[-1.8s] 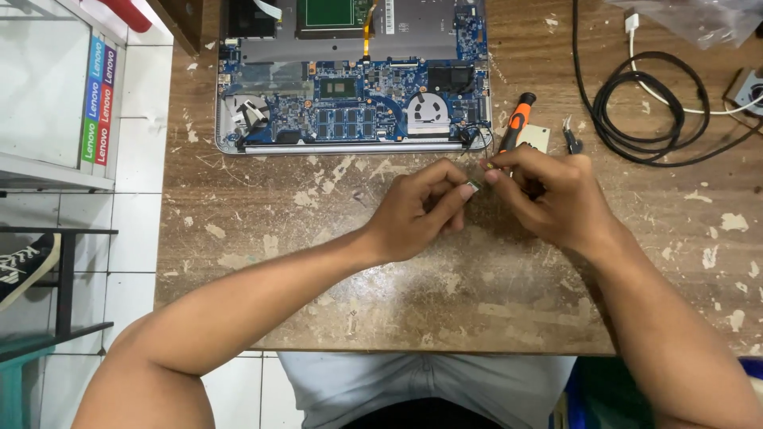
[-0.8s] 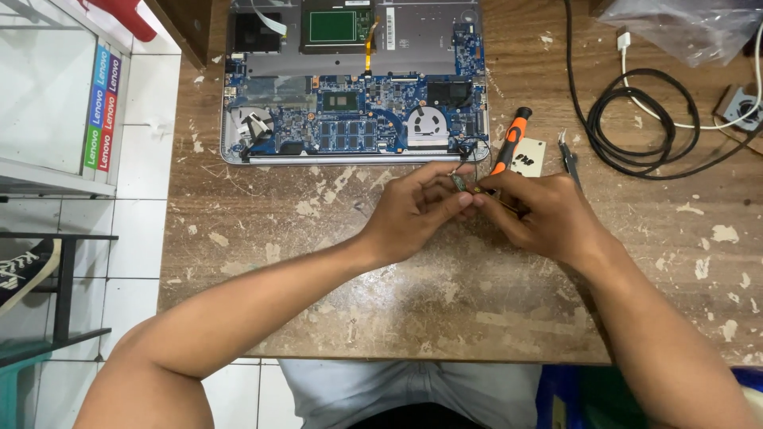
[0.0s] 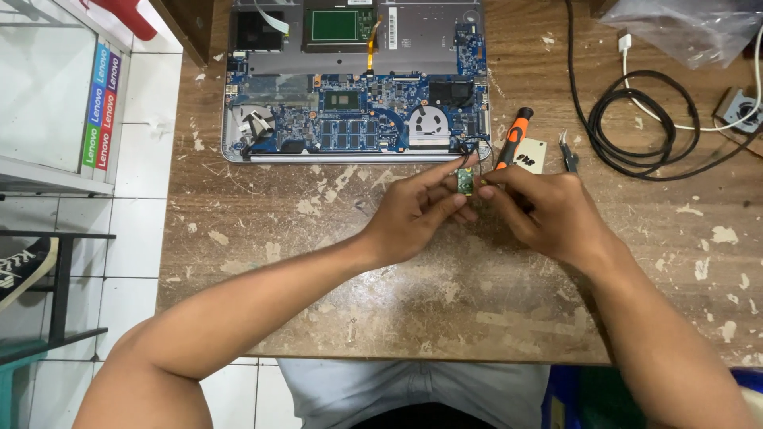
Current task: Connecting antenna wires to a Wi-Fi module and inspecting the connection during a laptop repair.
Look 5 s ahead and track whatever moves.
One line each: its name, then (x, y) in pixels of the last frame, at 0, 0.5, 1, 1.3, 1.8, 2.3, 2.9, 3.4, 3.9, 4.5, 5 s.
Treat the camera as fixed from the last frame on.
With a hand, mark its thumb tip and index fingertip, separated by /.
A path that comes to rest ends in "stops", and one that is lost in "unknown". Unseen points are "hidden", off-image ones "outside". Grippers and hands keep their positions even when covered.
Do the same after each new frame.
small Wi-Fi module card: (465, 181) (463, 191) (466, 200) (466, 204) (465, 206) (464, 205) (471, 204) (460, 186) (465, 188) (466, 197) (470, 195)
left hand: (460, 200)/(471, 159) (460, 204)/(479, 176) (463, 215)/(475, 168) (461, 217)/(475, 167) (460, 217)/(476, 171) (458, 216)/(477, 172) (466, 214)/(475, 169) (457, 188)/(472, 178) (453, 186)/(452, 187) (462, 197)/(461, 199) (466, 197)/(466, 198)
right hand: (489, 192)/(483, 186) (487, 193)/(487, 186) (485, 194)/(492, 197) (484, 201)/(493, 201) (486, 204)/(491, 210) (476, 204)/(486, 208) (495, 191)/(509, 197) (487, 195)/(495, 200) (495, 194)/(500, 205) (487, 197)/(485, 209) (498, 190)/(501, 198)

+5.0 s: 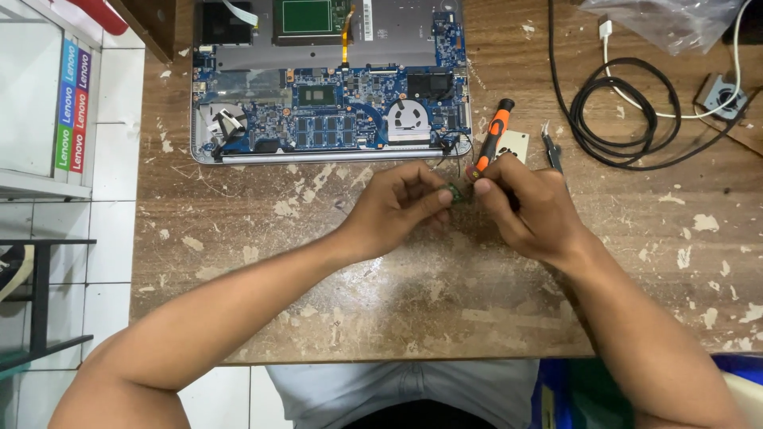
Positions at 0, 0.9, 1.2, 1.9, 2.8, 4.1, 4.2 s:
small Wi-Fi module card: (453, 192) (455, 194) (442, 179) (451, 197) (441, 180) (443, 194) (444, 190)
left hand: (448, 194)/(449, 194) (449, 197)/(448, 199) (439, 187)/(439, 189) (452, 203)/(452, 201) (439, 181)/(442, 178) (441, 193)/(450, 176) (438, 190)/(443, 179)
right hand: (481, 185)/(484, 194) (475, 183)/(475, 193) (460, 197)/(469, 202) (468, 186)/(478, 200) (468, 191)/(474, 207) (458, 194)/(462, 206) (457, 192)/(466, 199)

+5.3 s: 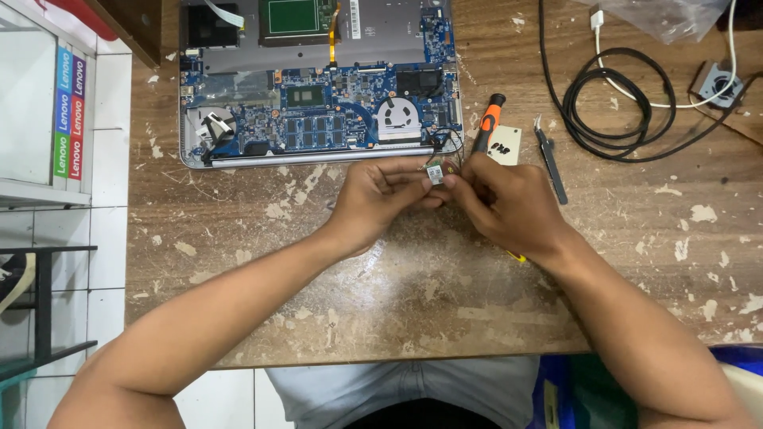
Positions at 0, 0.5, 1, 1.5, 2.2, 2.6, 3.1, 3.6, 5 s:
small Wi-Fi module card: (435, 175) (439, 175) (440, 189) (438, 191) (443, 203) (442, 201) (443, 203) (440, 197) (445, 211)
thin yellow-handled tool: (484, 217) (479, 209) (478, 203) (491, 196) (493, 198) (493, 196) (492, 199) (496, 195) (490, 202)
left hand: (428, 185)/(436, 164) (435, 201)/(440, 158) (444, 207)/(444, 168) (436, 208)/(440, 154) (433, 220)/(441, 157) (434, 215)/(442, 156) (434, 218)/(442, 157) (432, 212)/(441, 156) (438, 228)/(453, 163)
right hand: (450, 181)/(467, 193) (451, 196)/(459, 204) (452, 190)/(460, 201) (459, 188)/(464, 195) (462, 198)/(461, 197) (455, 197)/(457, 194) (460, 199)/(462, 198) (466, 197)/(465, 200) (459, 213)/(469, 219)

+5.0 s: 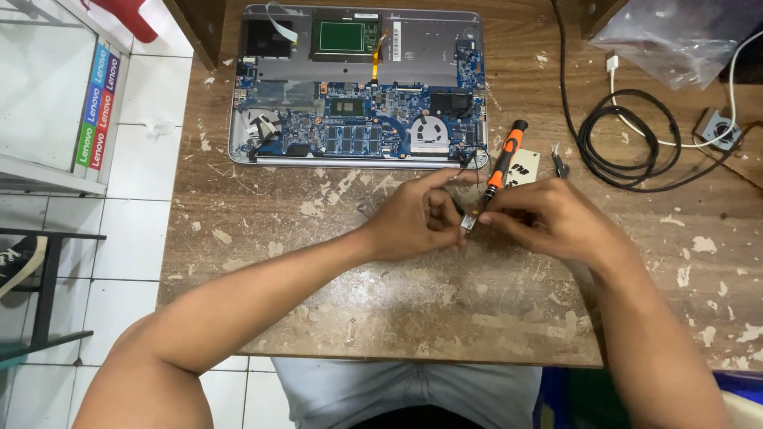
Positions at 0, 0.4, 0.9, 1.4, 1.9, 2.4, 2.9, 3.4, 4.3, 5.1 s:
small Wi-Fi module card: (469, 222) (467, 221) (464, 211) (465, 225) (466, 218) (456, 209) (464, 205) (465, 220) (459, 200) (472, 231)
thin yellow-handled tool: (513, 216) (508, 218) (524, 209) (513, 223) (521, 201) (520, 217) (517, 225) (515, 223) (511, 220) (515, 215)
left hand: (461, 237)/(479, 178) (458, 233)/(478, 174) (460, 226)/(472, 171) (459, 239)/(475, 179) (462, 234)/(477, 180) (456, 212)/(469, 198) (464, 211)/(459, 197) (470, 228)/(466, 214) (458, 206)/(454, 193) (473, 237)/(470, 222)
right hand: (483, 224)/(491, 231) (480, 218)/(482, 217) (506, 211)/(513, 217) (483, 218)/(484, 223) (497, 189)/(503, 199) (486, 208)/(506, 220) (488, 214)/(493, 228) (479, 219)/(475, 230) (485, 207)/(497, 218) (477, 204)/(484, 214)

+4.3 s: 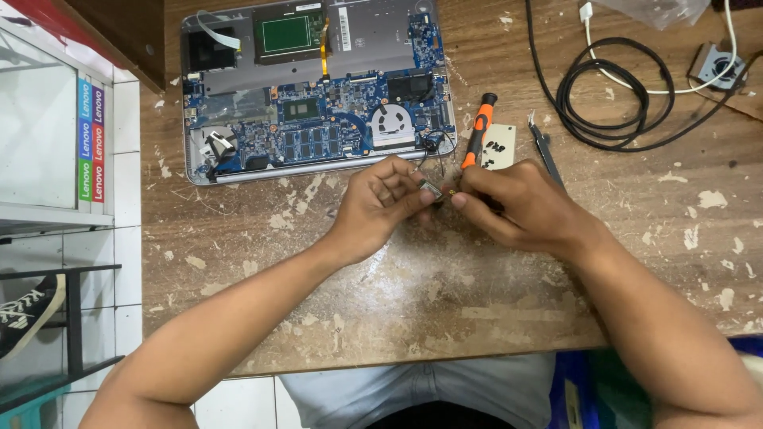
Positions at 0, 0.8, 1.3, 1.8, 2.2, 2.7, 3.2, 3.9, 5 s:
small Wi-Fi module card: (430, 191) (447, 222) (427, 187) (431, 196) stops
left hand: (430, 197)/(424, 184) (449, 228)/(444, 213) (429, 194)/(425, 167) (433, 200)/(416, 195) (436, 203)/(409, 201) (431, 198)/(404, 198) (432, 205)/(398, 203) (428, 201)/(398, 192) (431, 204)/(403, 195)
right hand: (457, 196)/(473, 205) (448, 194)/(458, 202) (458, 186)/(476, 200) (457, 190)/(470, 204) (446, 192)/(452, 207) (453, 188)/(462, 207) (443, 200)/(457, 203) (456, 185)/(470, 198) (450, 195)/(466, 210)

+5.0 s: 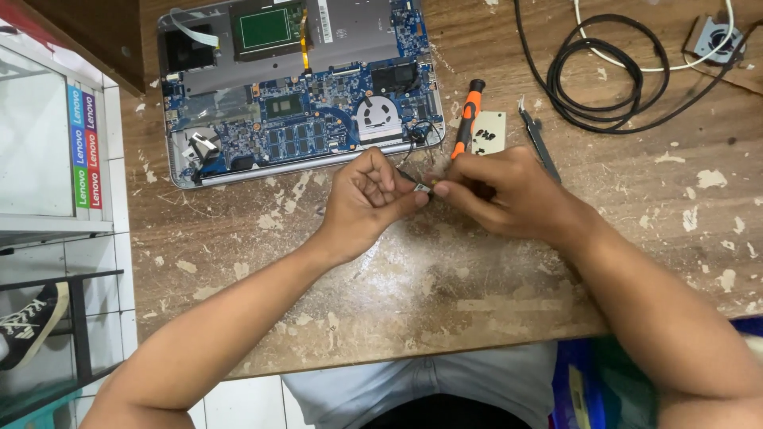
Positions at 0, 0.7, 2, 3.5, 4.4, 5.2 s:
left hand: (420, 197)/(390, 189) (421, 197)/(392, 190) (426, 199)/(390, 200) (430, 206)/(397, 208) stops

